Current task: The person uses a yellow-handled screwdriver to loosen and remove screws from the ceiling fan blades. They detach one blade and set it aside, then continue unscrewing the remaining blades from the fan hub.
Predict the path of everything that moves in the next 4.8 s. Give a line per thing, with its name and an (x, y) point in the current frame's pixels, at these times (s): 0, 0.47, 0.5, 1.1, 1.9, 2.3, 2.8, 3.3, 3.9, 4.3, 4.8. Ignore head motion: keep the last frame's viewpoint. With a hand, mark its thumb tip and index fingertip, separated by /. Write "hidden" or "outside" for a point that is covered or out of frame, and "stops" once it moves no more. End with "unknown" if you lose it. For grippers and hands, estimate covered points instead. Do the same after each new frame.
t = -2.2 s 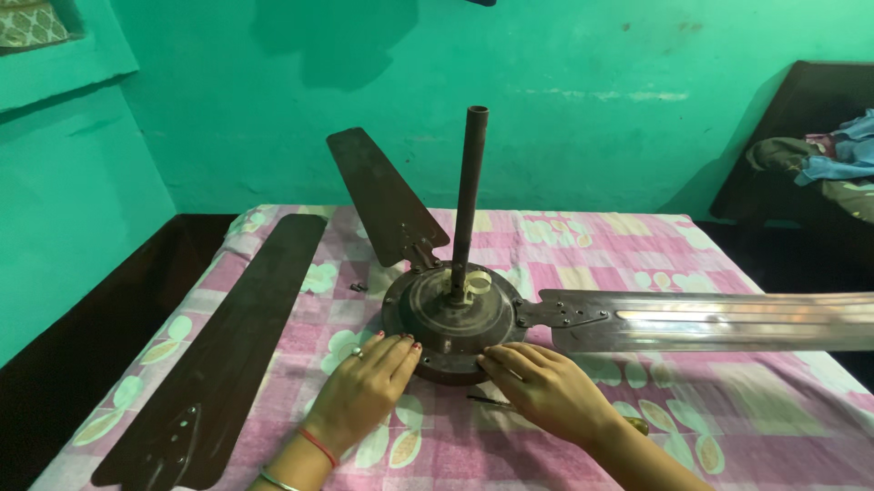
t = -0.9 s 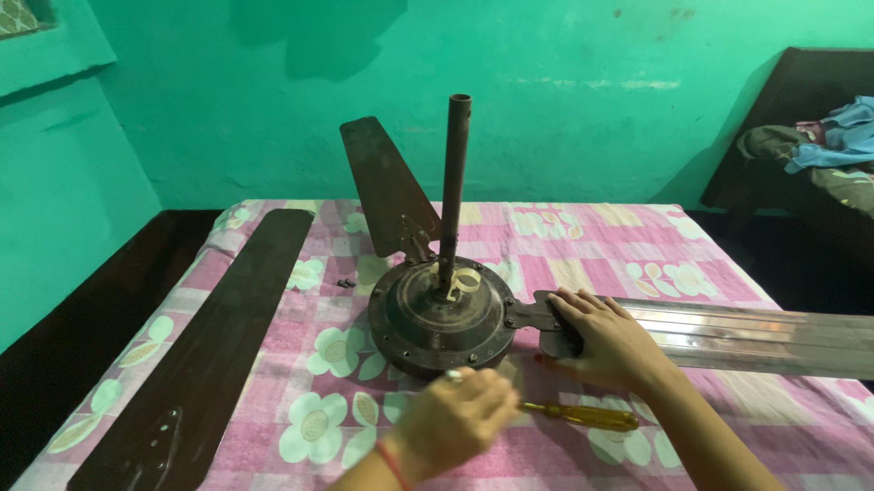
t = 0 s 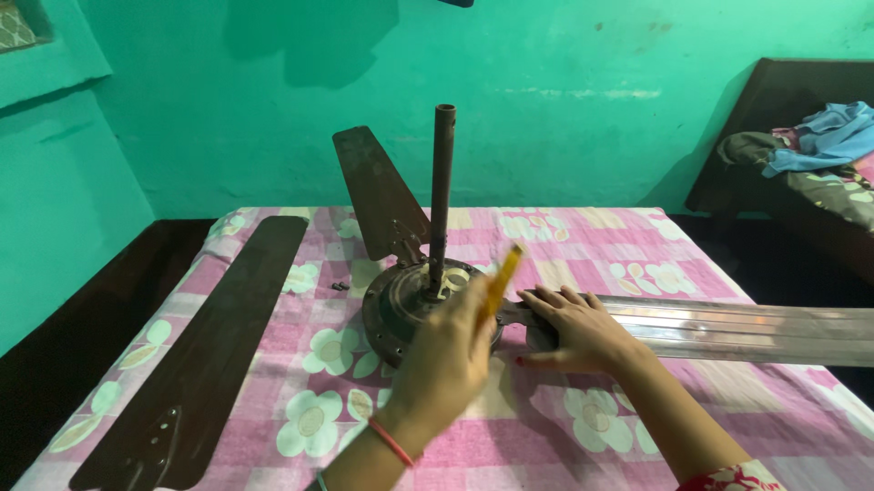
yellow-handled screwdriver: (494, 293) (502, 234) (503, 235) (511, 247) (510, 241) (513, 242) (526, 225) (527, 227) (513, 238) stops
left hand: (496, 325)/(492, 278) (513, 247)/(494, 176) (516, 247)/(497, 176) (512, 264)/(516, 180) (516, 257)/(510, 177) (523, 257)/(519, 173) (539, 227)/(538, 158) (549, 225)/(547, 164) (526, 246)/(526, 175) stops
right hand: (522, 366)/(523, 294) (512, 337)/(515, 296) (512, 335)/(515, 296) (512, 348)/(508, 294) (516, 337)/(516, 297) (519, 336)/(518, 298) (518, 335)/(512, 299) (517, 336)/(511, 301) (540, 375)/(531, 282) (547, 367)/(522, 291) (549, 367)/(523, 290)

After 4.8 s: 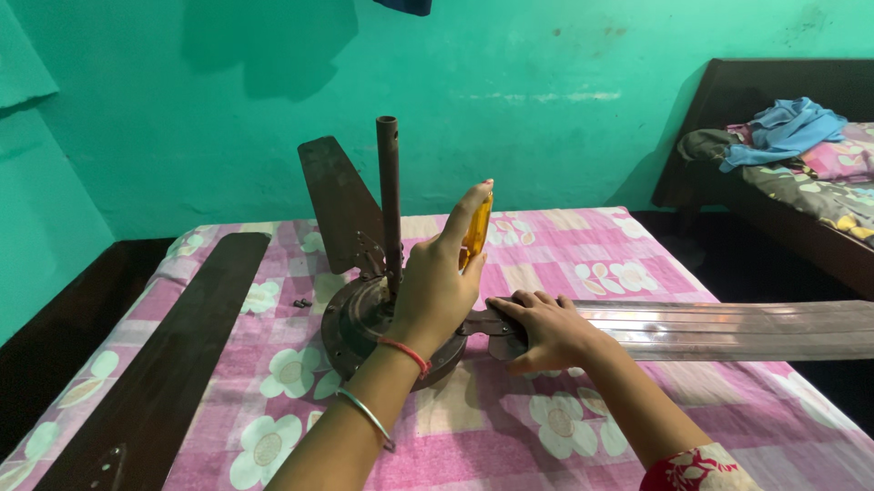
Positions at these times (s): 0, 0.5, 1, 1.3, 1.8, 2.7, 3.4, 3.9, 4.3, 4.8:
yellow-handled screwdriver: (474, 245) (470, 234) (468, 229) (479, 231) (483, 233) (482, 233) (482, 232) (484, 232) (477, 230) (485, 232)
left hand: (488, 251)/(485, 181) (480, 231)/(476, 168) (489, 232)/(479, 176) (489, 225)/(491, 182) (502, 230)/(502, 174) (490, 239)/(491, 170) (494, 237)/(488, 171) (494, 238)/(495, 169) (493, 233)/(489, 172) (492, 232)/(497, 175)

